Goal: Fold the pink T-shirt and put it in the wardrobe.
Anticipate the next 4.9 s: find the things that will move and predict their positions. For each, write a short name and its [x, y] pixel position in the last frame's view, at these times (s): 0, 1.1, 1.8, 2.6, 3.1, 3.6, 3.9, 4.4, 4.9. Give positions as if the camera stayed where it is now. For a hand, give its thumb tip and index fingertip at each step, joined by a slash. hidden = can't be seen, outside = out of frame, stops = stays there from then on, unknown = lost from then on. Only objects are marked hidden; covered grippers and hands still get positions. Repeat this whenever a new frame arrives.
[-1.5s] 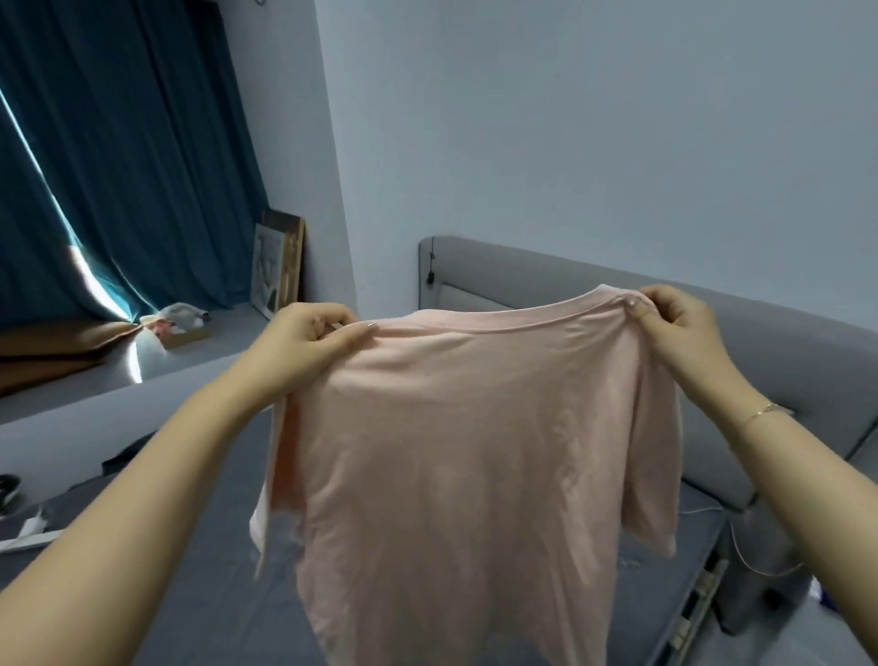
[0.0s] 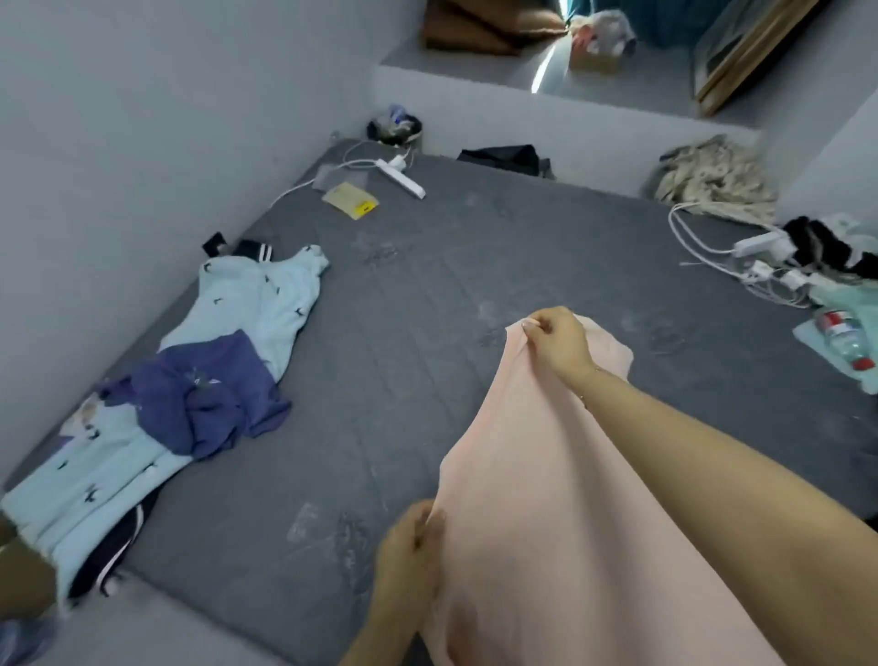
pink T-shirt: [576, 536] [535, 538] [544, 544] [549, 555] [567, 527] [565, 530] [555, 519] [563, 558] [560, 554]
left hand: [440, 515]/[455, 521] [391, 566]/[368, 580] [380, 630]/[381, 620] outside [418, 523]/[426, 520] [423, 593]/[424, 586] [429, 543]/[434, 545] [405, 605]/[405, 606] [349, 579]/[338, 563]
right hand: [535, 330]/[537, 347] [453, 593]/[439, 569] outside outside outside outside outside outside outside

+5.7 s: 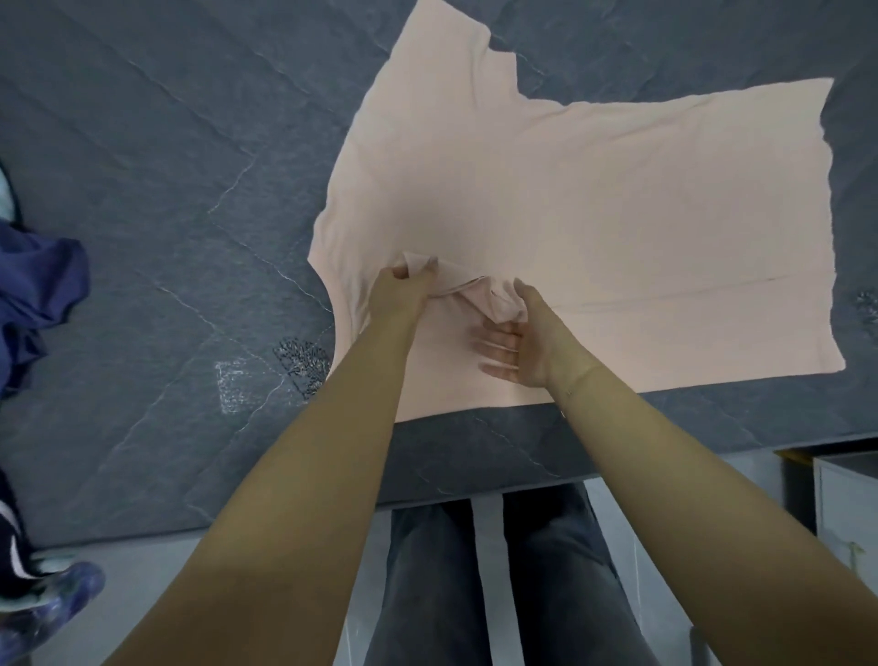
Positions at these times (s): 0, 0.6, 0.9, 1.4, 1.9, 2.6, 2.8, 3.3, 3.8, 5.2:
pink T-shirt: [576, 247] [573, 248] [570, 246] [578, 245] [578, 245] [572, 257] [577, 256] [603, 275] [569, 311] [606, 292]
left hand: [434, 256]/[429, 273] [390, 382]/[377, 374] [388, 392]/[388, 378] [478, 354]/[481, 313] [567, 245]/[558, 205] [599, 112]/[578, 108] [597, 104]/[574, 101] [632, 189]/[621, 195] [583, 318]/[600, 311] [554, 167]/[554, 147]
right hand: [505, 281]/[480, 323] [495, 350]/[491, 350] [508, 380]/[519, 376] [527, 366]/[510, 331] [659, 290]/[652, 257] [770, 111]/[785, 101] [779, 105]/[794, 101] [874, 218]/[869, 212] [844, 325]/[832, 308] [658, 231]/[653, 227]

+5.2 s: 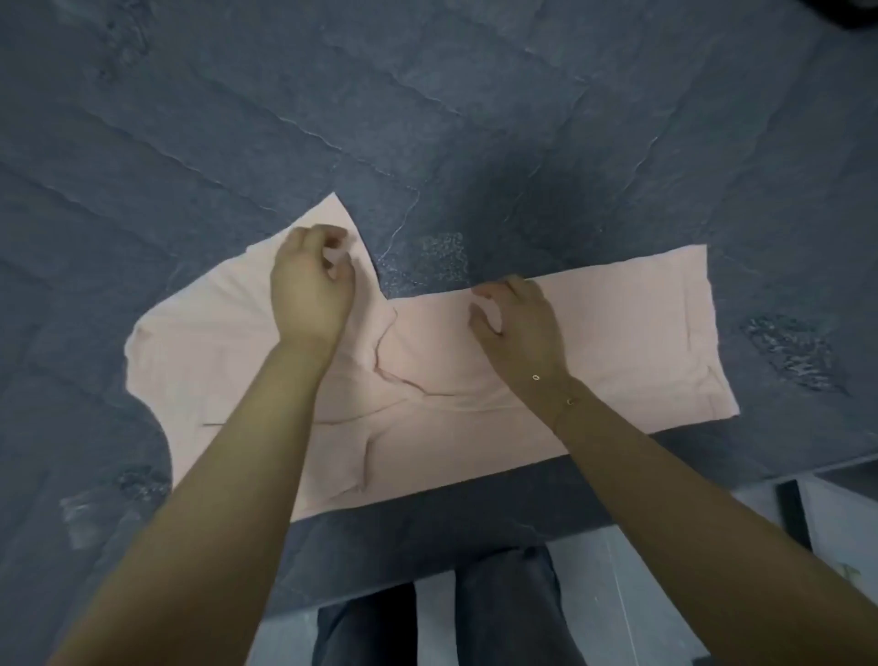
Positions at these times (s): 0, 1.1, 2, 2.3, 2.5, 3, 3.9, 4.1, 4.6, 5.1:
pink T-shirt: [432, 378] [421, 388] [430, 386] [440, 387] [443, 387] [443, 385] [443, 385] [443, 385] [448, 381] [505, 390]
left hand: [342, 259]/[342, 235] [216, 477]/[219, 459] [196, 421]/[189, 435] [188, 450]/[177, 465] [214, 460]/[190, 451] [220, 380]/[187, 338] [418, 431]/[436, 383] [482, 417]/[488, 393] [546, 412]/[537, 409] [697, 270]/[675, 257]
right hand: [475, 304]/[479, 296] [318, 431]/[317, 438] [328, 378]/[330, 388] [336, 413]/[337, 425] [351, 433]/[350, 463] [320, 382]/[321, 332] [530, 425]/[527, 384] [610, 404]/[611, 372] [687, 416]/[673, 391] [699, 384]/[687, 383]

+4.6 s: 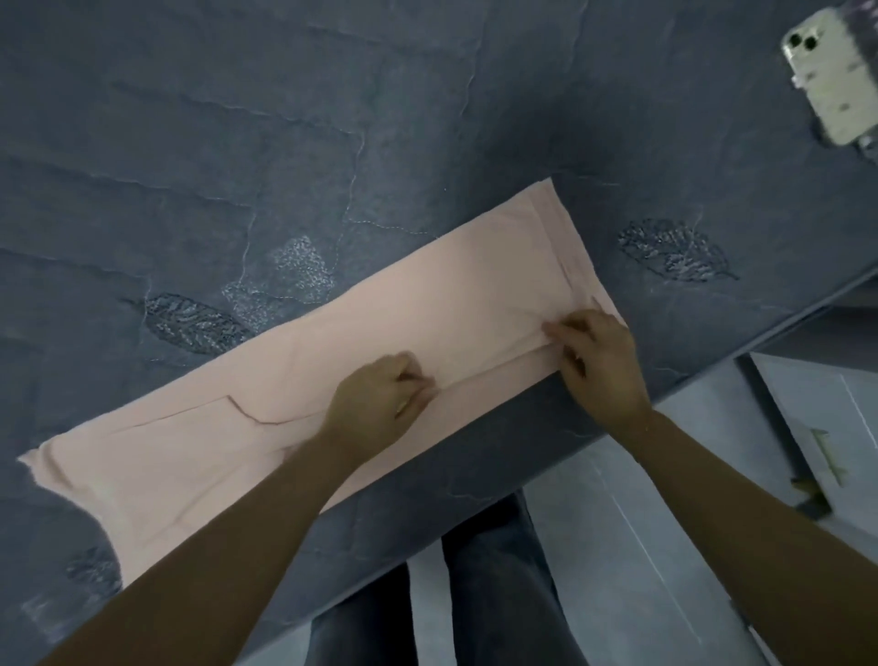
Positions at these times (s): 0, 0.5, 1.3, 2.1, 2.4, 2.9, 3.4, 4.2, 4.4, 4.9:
pink T-shirt: [343, 384] [400, 376] [242, 470] [255, 438] [265, 431] [81, 616] [257, 480] [294, 456] [292, 458] [281, 473]
left hand: [432, 388]/[430, 386] [540, 203]/[523, 195] [185, 356]/[206, 336] [24, 474]/[65, 448] [98, 441]/[79, 438] outside [80, 441]/[110, 436] [179, 617]/[180, 618] [172, 603]/[171, 586] [165, 378]/[167, 389]
right hand: [576, 348]/[556, 328] [577, 314]/[576, 314] [318, 541]/[309, 550] [185, 609]/[158, 569] [186, 580]/[149, 550] outside [314, 431]/[332, 425] [351, 630]/[349, 642] [340, 611]/[347, 609] [343, 380]/[350, 390]

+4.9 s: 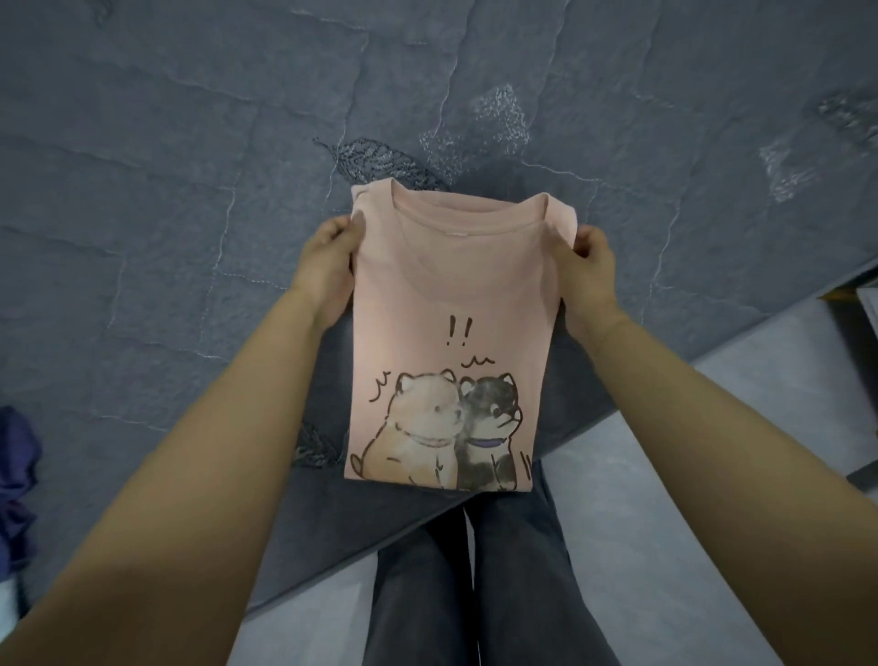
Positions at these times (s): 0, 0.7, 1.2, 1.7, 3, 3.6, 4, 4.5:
pink T-shirt: [456, 341] [461, 335] [517, 395] hidden hidden hidden hidden hidden
left hand: [366, 220]/[371, 229] [415, 250]/[411, 261] [452, 316]/[450, 289] unknown
right hand: [551, 228]/[558, 239] [532, 248]/[523, 248] [685, 364]/[638, 339] unknown

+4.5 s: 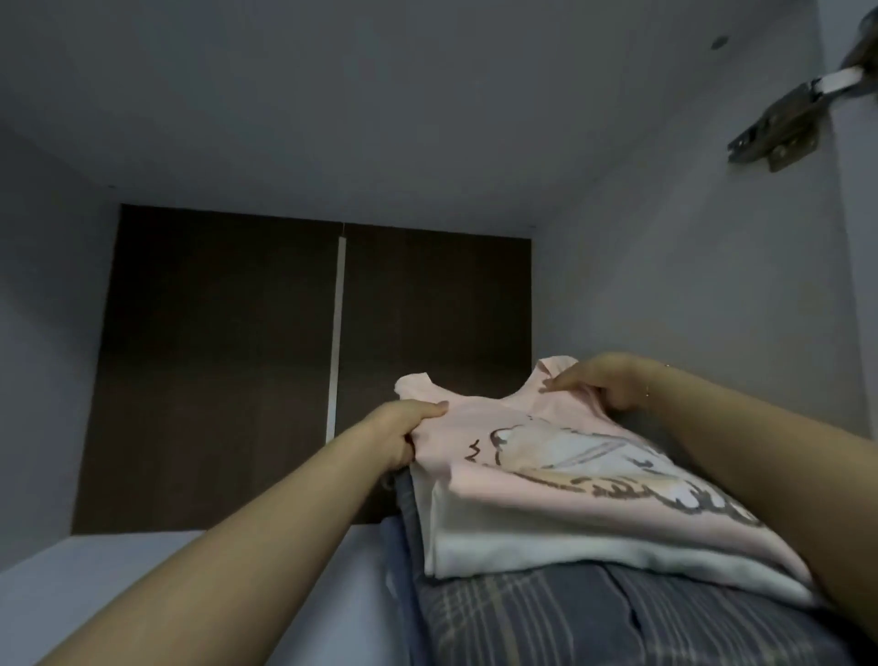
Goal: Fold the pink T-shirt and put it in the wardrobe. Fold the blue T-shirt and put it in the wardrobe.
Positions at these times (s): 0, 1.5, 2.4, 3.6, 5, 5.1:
pink T-shirt: [576, 460] [609, 468] [597, 543] hidden hidden hidden
left hand: [453, 416]/[444, 418] [520, 492]/[519, 490] [398, 637]/[459, 613] unknown
right hand: [543, 393]/[564, 385] [648, 423]/[692, 428] [564, 525]/[539, 498] unknown

